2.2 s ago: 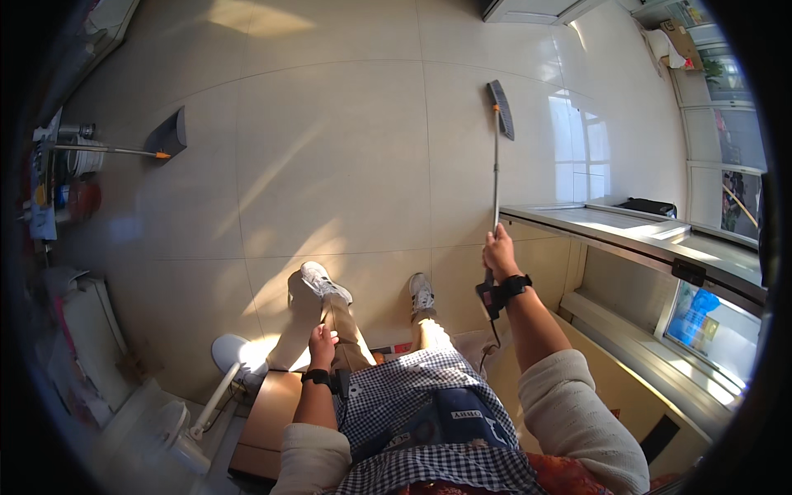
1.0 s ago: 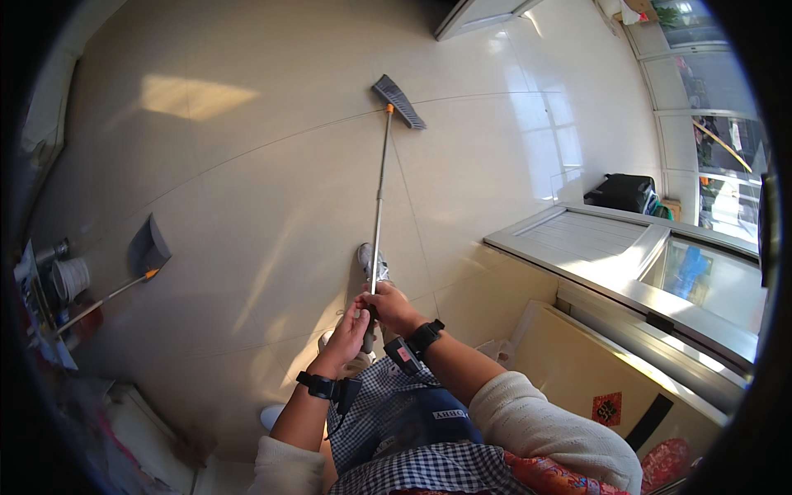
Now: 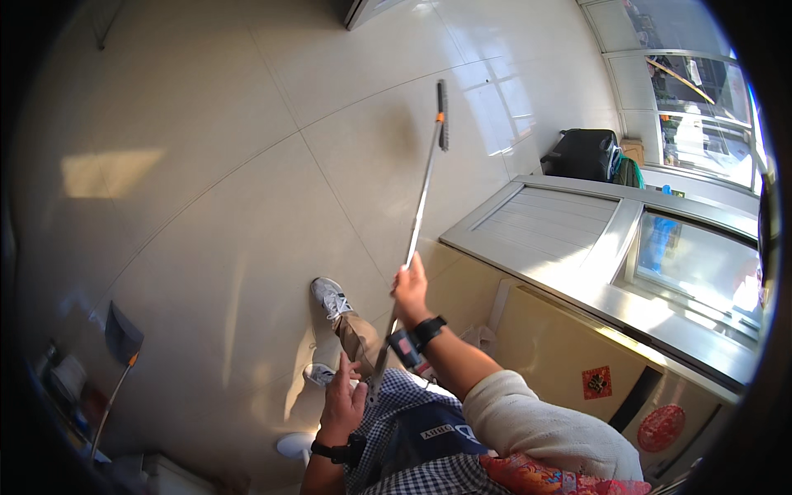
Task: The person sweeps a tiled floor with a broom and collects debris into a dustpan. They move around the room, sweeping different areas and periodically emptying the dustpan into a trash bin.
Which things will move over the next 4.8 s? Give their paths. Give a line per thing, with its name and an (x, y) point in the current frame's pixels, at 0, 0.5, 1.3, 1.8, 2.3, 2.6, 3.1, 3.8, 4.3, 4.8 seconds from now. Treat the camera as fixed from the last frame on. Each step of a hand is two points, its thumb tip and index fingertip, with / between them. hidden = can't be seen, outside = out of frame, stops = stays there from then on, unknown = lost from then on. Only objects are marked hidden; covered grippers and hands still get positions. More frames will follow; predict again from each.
grey broom with metal handle and orange collar: (422, 204) (417, 178) (328, 132) (264, 275) (210, 168) (213, 304) (305, 257) (274, 360) (294, 383) (312, 400)
left hand: (358, 387)/(342, 362) (289, 392)/(287, 386) (302, 401)/(300, 395) (317, 414)/(316, 409) (329, 429)/(326, 424) (332, 426)/(331, 420) (329, 442)/(329, 435) (321, 442)/(321, 435) (324, 451)/(326, 446) (355, 491)/(345, 468)
right hand: (400, 269)/(407, 255) (409, 214)/(416, 204) (343, 171)/(343, 159) (353, 327)/(346, 309) (235, 191)/(229, 181) (246, 326)/(244, 308) (320, 276)/(321, 278) (300, 381)/(295, 373) (304, 395)/(306, 398) (330, 423)/(325, 415)

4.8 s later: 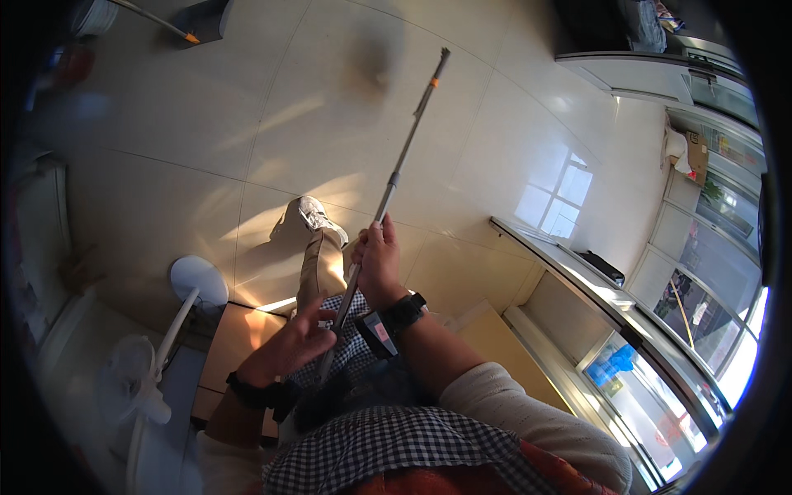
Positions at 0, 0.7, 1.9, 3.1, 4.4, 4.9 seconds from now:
grey broom with metal handle and orange collar: (392, 182) (282, 186) (145, 164) (228, 224) (334, 69) (375, 140)
left hand: (319, 327)/(325, 291) (182, 268)/(183, 247) (77, 271)/(76, 245) (243, 286)/(236, 278) (262, 267)/(256, 261) (271, 249)/(263, 243)
right hand: (373, 222)/(372, 213) (254, 199)/(247, 208) (145, 185)/(140, 196) (273, 213)/(276, 207) (405, 74)/(402, 67) (438, 129)/(434, 122)

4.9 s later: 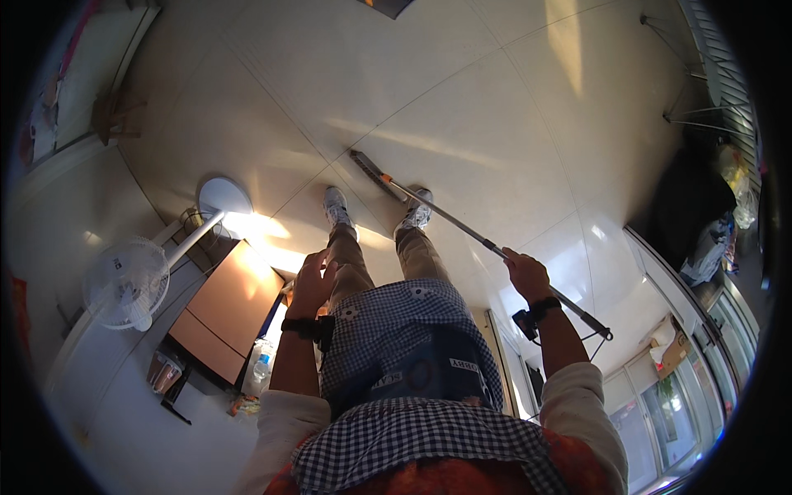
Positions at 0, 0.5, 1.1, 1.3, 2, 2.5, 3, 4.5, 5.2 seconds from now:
grey broom with metal handle and orange collar: (464, 228) (547, 152) (525, 131) (547, 144) (576, 124) (512, 36) (612, 107) outside outside
grey long-handled dustpan: (387, 6) (387, 6) outside outside outside stops
left hand: (335, 263)/(329, 249) (298, 78)/(262, 42) outside outside outside outside outside outside/(550, 8) outside
right hand: (512, 259)/(512, 250) (592, 215)/(592, 204) (519, 220)/(522, 221) (518, 217)/(522, 218) (557, 126)/(553, 129) (495, 82)/(501, 85) (595, 109)/(594, 112) (559, 3)/(567, 11) outside

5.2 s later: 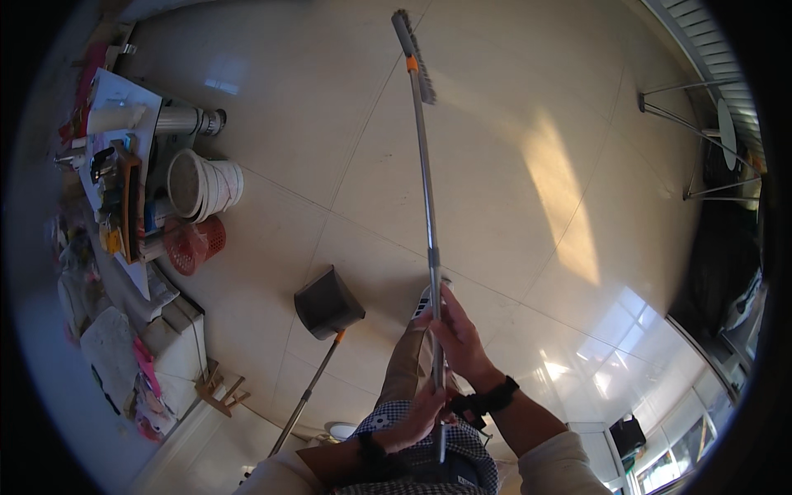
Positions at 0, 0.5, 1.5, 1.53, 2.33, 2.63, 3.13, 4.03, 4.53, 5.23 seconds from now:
grey broom with metal handle and orange collar: (429, 217) (326, 120) (236, 168) (234, 163) (248, 243) (235, 214) (353, 307) (359, 359) (328, 313) (387, 286)
left hand: (436, 383)/(449, 374) (310, 194)/(304, 183) (248, 220)/(244, 212) (245, 211)/(242, 204) (235, 341)/(230, 322) (244, 279)/(238, 267) (338, 410)/(329, 387) (363, 429)/(354, 413) (335, 372)/(328, 357) (361, 348)/(356, 327)
right hand: (437, 323)/(443, 287) (447, 348)/(438, 340) (433, 356)/(430, 351) (433, 352)/(430, 348) (367, 323)/(363, 319) (367, 325)/(367, 323) (415, 342)/(409, 339) (440, 391)/(435, 386) (436, 401)/(431, 396) (437, 422)/(433, 414)

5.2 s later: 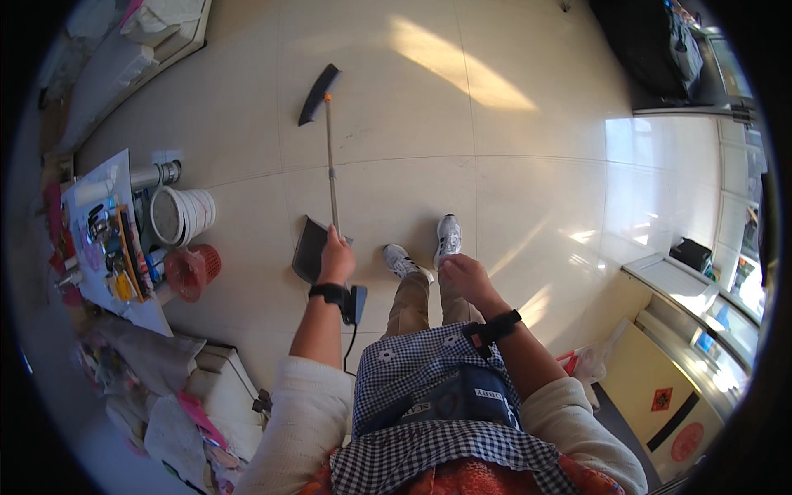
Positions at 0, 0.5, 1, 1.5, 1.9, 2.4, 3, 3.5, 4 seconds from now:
grey broom with metal handle and orange collar: (332, 171) (358, 155) (398, 190) (451, 89) (453, 185) (557, 237) (448, 250) (554, 297) (453, 297)
left hand: (342, 237)/(330, 225) (345, 234)/(338, 215) (354, 278)/(351, 261) (431, 138)/(422, 129) (393, 246)/(394, 226) (515, 294)/(513, 284) (431, 372)/(426, 357) (497, 345)/(500, 328) (402, 424)/(394, 409)
right hand: (447, 262)/(442, 262) (461, 264)/(456, 263) (504, 268)/(498, 266) (521, 269)/(514, 268) (527, 270)/(519, 267) (533, 248)/(542, 243) (435, 301)/(442, 283) (535, 297)/(536, 299) (426, 316)/(433, 308)

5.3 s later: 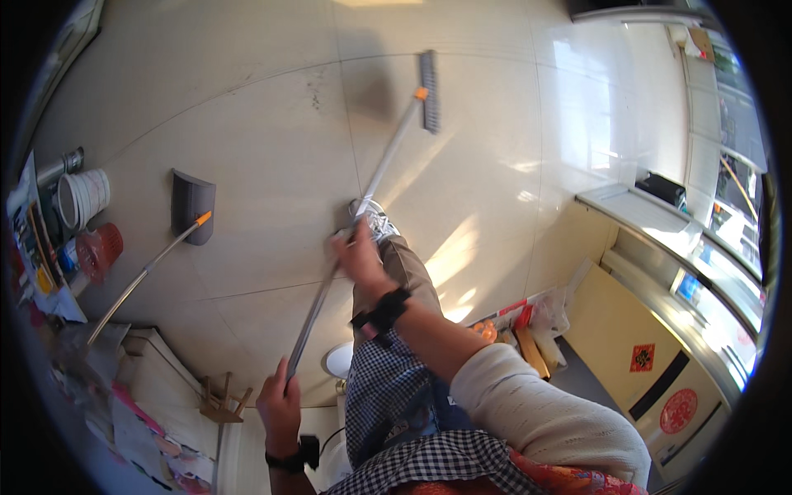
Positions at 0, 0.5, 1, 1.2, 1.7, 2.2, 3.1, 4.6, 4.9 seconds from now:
grey broom with metal handle and orange collar: (360, 213) (264, 193) (266, 230) (257, 186) (158, 116) (171, 232) (222, 233) (258, 112) (159, 176)
grey long-handled dustpan: (192, 208) (192, 208) (192, 208) (188, 209) (189, 236) (207, 302) (190, 295) (163, 239) (143, 227)
left hand: (294, 380)/(284, 359) (203, 358)/(185, 334) (98, 416)/(91, 388) (90, 337)/(99, 325) (190, 452)/(188, 450) (249, 484)/(256, 483) (253, 478)/(257, 473) (180, 436)/(181, 433) (143, 424)/(147, 424)
right hand: (335, 239)/(360, 215) (265, 208)/(279, 200) (249, 188)/(250, 189) (232, 131)/(233, 134) (161, 117)/(162, 123) (184, 225)/(179, 223) (257, 221)/(247, 215) (330, 108)/(309, 97) (192, 176)/(183, 172)

